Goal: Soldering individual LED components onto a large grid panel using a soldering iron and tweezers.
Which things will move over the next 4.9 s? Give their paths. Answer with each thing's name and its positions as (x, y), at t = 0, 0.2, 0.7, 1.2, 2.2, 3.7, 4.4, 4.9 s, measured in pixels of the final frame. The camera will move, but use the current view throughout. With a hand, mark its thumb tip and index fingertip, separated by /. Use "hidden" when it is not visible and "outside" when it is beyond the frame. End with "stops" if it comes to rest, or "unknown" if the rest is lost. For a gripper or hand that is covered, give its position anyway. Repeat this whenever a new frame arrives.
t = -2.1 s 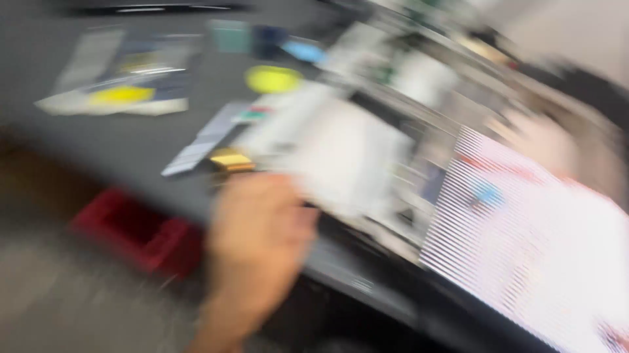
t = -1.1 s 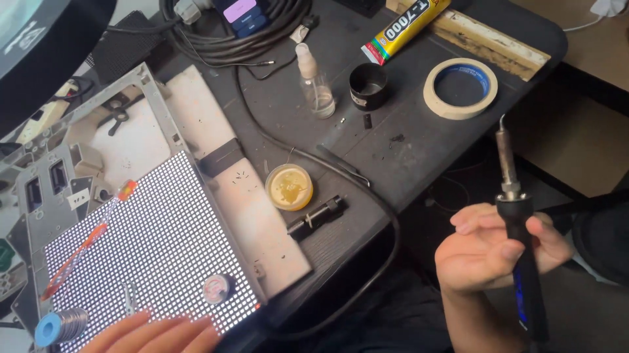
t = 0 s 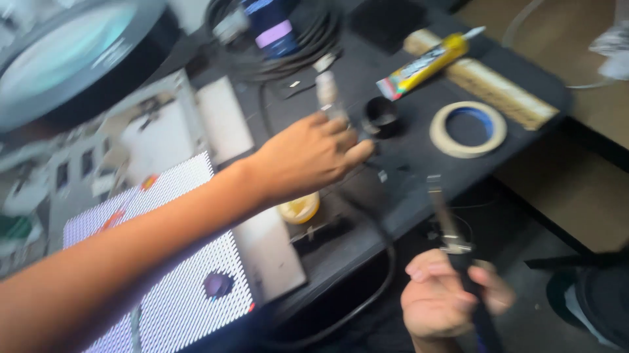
soldering iron with black handle: (461, 262) (453, 250) (322, 263) (289, 285) (335, 318) (300, 314) (306, 319) (306, 322)
black curved-tip tweezers: (293, 200) (279, 205) outside (145, 337) (168, 338) (213, 294) stops
left hand: (350, 155)/(355, 152) (250, 215)/(257, 195) (128, 352)/(110, 333) (138, 340)/(141, 337) (185, 307)/(177, 316) (201, 303)/(192, 310) (205, 299)/(195, 308) (208, 299)/(195, 308)
right hand: (472, 300)/(478, 275) (467, 319)/(439, 280) (333, 281)/(339, 273) (281, 302)/(291, 300) (346, 310)/(345, 316) (315, 306)/(329, 312) (326, 313)/(323, 311) (332, 316)/(323, 316)

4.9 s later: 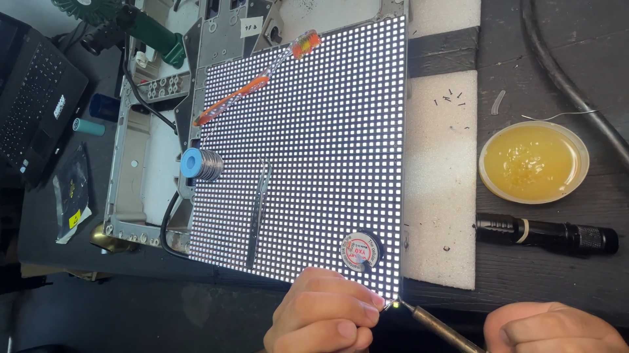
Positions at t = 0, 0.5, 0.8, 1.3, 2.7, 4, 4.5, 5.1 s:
soldering iron with black handle: (452, 336) (452, 336) (454, 336) (459, 335) (449, 335) (461, 335) (472, 336) (464, 338)
black curved-tip tweezers: (383, 308) (386, 306) (385, 306) (389, 306) (394, 303) (395, 303) (396, 301) (384, 316)
left hand: (370, 321)/(350, 332) (372, 318)/(351, 329) (369, 318)/(349, 327) (371, 319)/(352, 327) (376, 321)/(358, 324) (377, 312)/(357, 322) (374, 318)/(357, 320) (379, 324)/(362, 321)
right hand: outside outside/(486, 342) outside/(491, 334) outside/(503, 348) (503, 352)/(487, 347) (488, 352)/(499, 341) outside/(504, 349) (516, 343)/(489, 346)

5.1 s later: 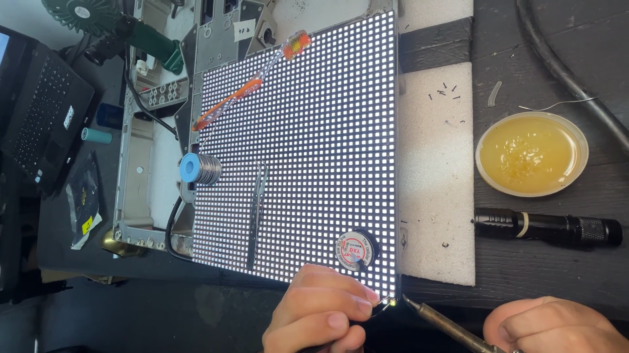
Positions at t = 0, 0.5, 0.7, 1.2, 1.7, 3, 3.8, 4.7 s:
black curved-tip tweezers: (362, 320) (380, 306) (381, 305) (382, 306) (382, 307) (379, 305) (316, 349) (317, 351)
left hand: (356, 328)/(339, 325) (362, 323)/(346, 325) (366, 325)/(345, 324) (364, 324)/(347, 324) (366, 322)/(349, 323) (366, 327)/(345, 324) (367, 326)/(348, 322) (371, 327)/(352, 323)
right hand: (516, 340)/(490, 344) (518, 346)/(494, 344) (522, 347)/(494, 341) (521, 342)/(492, 336) (515, 335)/(491, 343) (502, 352)/outside (508, 335)/(496, 347) (508, 342)/(496, 344)

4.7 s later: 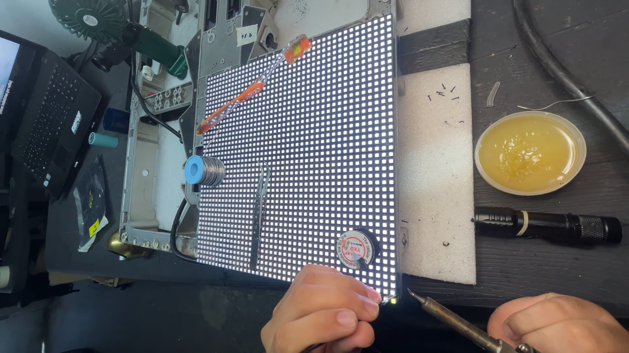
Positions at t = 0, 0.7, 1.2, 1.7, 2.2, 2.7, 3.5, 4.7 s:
right hand: (512, 343)/(500, 344) (514, 336)/outside (510, 345)/outside stops

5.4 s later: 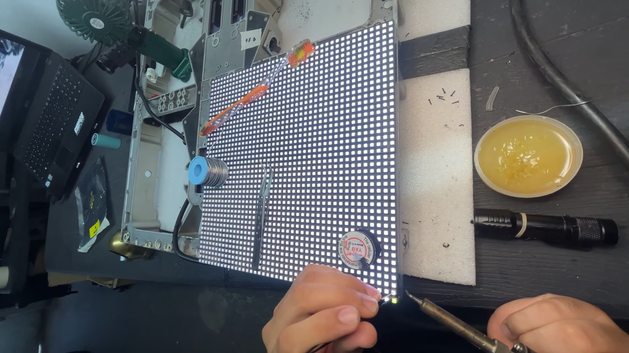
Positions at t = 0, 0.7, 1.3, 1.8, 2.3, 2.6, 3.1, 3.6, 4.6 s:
black curved-tip tweezers: (322, 346) (323, 348) (324, 350) (387, 304) stops

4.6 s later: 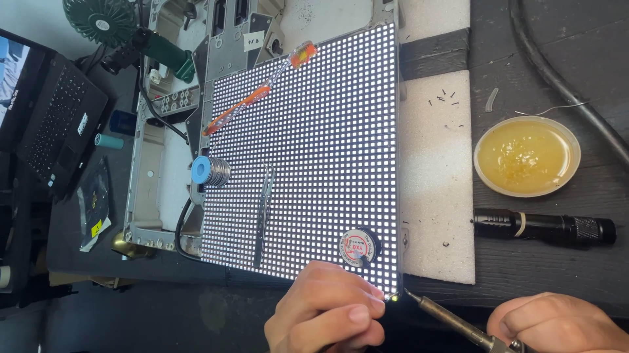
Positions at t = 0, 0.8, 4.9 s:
soldering iron with black handle: (472, 333) (473, 333) (53, 105)
left hand: (380, 320)/(365, 311) (349, 322)/(331, 305) (41, 142)/(36, 134)

